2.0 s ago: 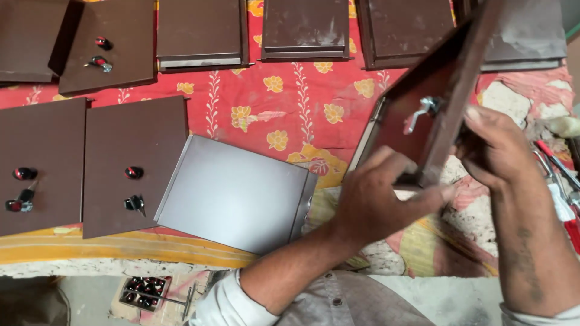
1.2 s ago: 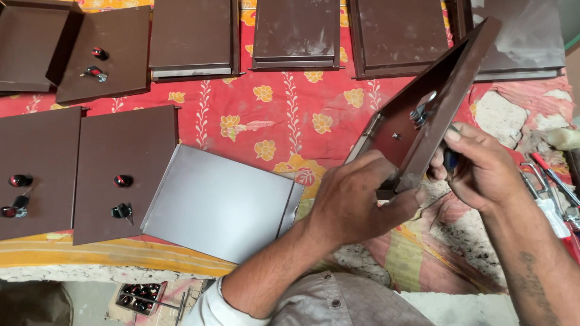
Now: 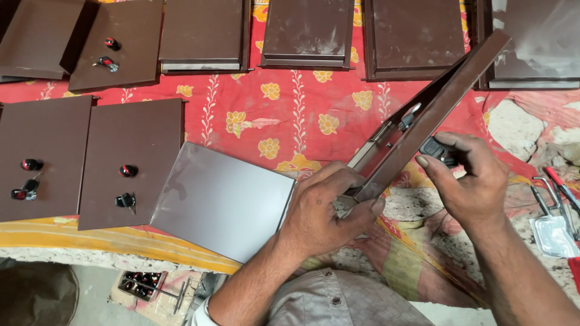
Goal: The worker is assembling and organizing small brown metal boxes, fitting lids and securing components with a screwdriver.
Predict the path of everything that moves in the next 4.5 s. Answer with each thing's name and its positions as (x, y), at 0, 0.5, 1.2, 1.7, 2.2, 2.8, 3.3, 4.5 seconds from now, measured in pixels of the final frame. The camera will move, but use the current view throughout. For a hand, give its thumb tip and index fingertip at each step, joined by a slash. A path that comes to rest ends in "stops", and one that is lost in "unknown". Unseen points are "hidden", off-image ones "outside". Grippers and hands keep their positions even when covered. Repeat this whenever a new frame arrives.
brown metal door with lock: (426, 122) (427, 118) (432, 135) (343, 131) outside outside outside (37, 249)
black-headed keys: (434, 149) (433, 145) (470, 159) (396, 142) outside hidden hidden hidden
left hand: (377, 204)/(364, 188) (377, 199)/(364, 184) (415, 220)/(398, 198) (335, 181)/(332, 162) outside outside outside outside
right hand: (424, 158)/(443, 138) (425, 154)/(438, 137) (451, 159)/(461, 152) (414, 144)/(404, 153) (281, 150)/(275, 146) (188, 157)/(189, 158) (93, 273)/(89, 262) (73, 233)/(80, 231)

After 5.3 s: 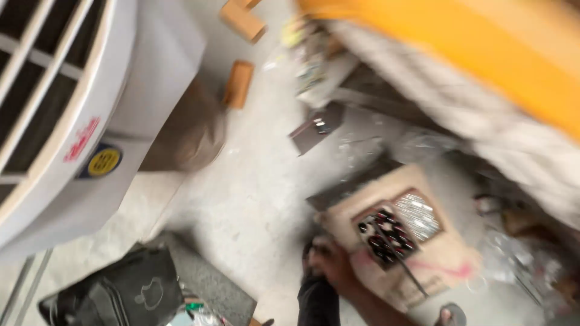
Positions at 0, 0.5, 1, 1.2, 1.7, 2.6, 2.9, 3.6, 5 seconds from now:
right hand: (312, 253)/(314, 242) outside outside outside outside unknown

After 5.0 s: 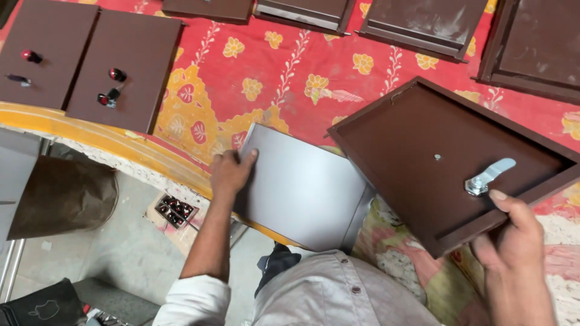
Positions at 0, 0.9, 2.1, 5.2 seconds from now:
brown metal door with lock and red knob: (449, 163) (370, 109) (370, 109) outside
glossy grey-brown metal cover panel: (304, 188) (175, 59) (330, 126) outside
brown metal door with red-tagged key: (208, 9) (208, 9) (208, 9) outside
left hand: (255, 155)/(236, 158) (32, 48)/(69, 63) (271, 95)/(259, 94) outside
right hand: (498, 195)/(490, 176) (430, 72)/(427, 74) (408, 107)/(432, 94) outside

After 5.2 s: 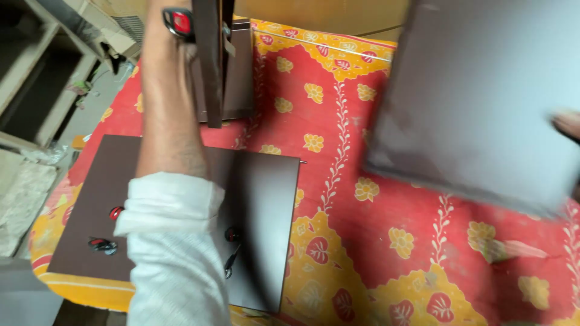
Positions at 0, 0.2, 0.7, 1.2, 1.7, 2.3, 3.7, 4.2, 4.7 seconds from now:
brown metal door with lock and red knob: (471, 109) (365, 76) (298, 84) hidden hidden hidden hidden hidden hidden
glossy grey-brown metal cover panel: (480, 100) (366, 67) (308, 64) stops
brown metal door with red-tagged key: (213, 54) (191, 71) (184, 111) outside outside outside (463, 240) (479, 240) (490, 240)
brown metal tray-shaped cover: (195, 68) (195, 68) (195, 68) (195, 68) (195, 68) (195, 68) (195, 68) (195, 68) (190, 45)
left hand: (214, 9)/(210, 18) outside/(162, 11) (167, 71)/(176, 84) (475, 278)/(454, 272) outside (489, 315)/(480, 301) outside/(578, 133) (223, 82)/(232, 93) (211, 62)/(212, 65)
right hand: (543, 97)/(543, 88) (404, 81)/(407, 80) (336, 74)/(339, 60) outside outside outside (559, 233)/(542, 229) unknown

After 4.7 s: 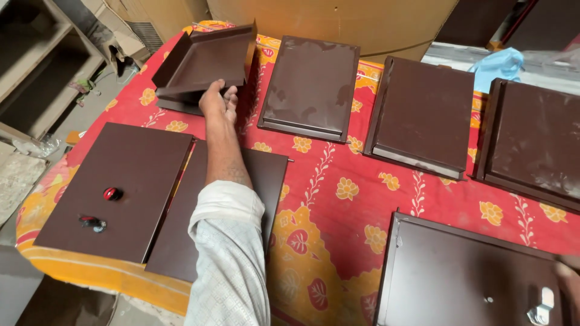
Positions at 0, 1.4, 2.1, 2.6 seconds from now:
brown metal door with red-tagged key: (476, 281) outside (435, 298) (414, 274)
brown metal tray-shaped cover: (208, 62) outside outside (483, 311)
left hand: (221, 78)/(221, 81) (386, 277)/(360, 244) (342, 252)/(324, 236) (320, 243)/(311, 244)
right hand: (566, 270)/(554, 262) (495, 246)/(484, 238) outside/(504, 321) outside

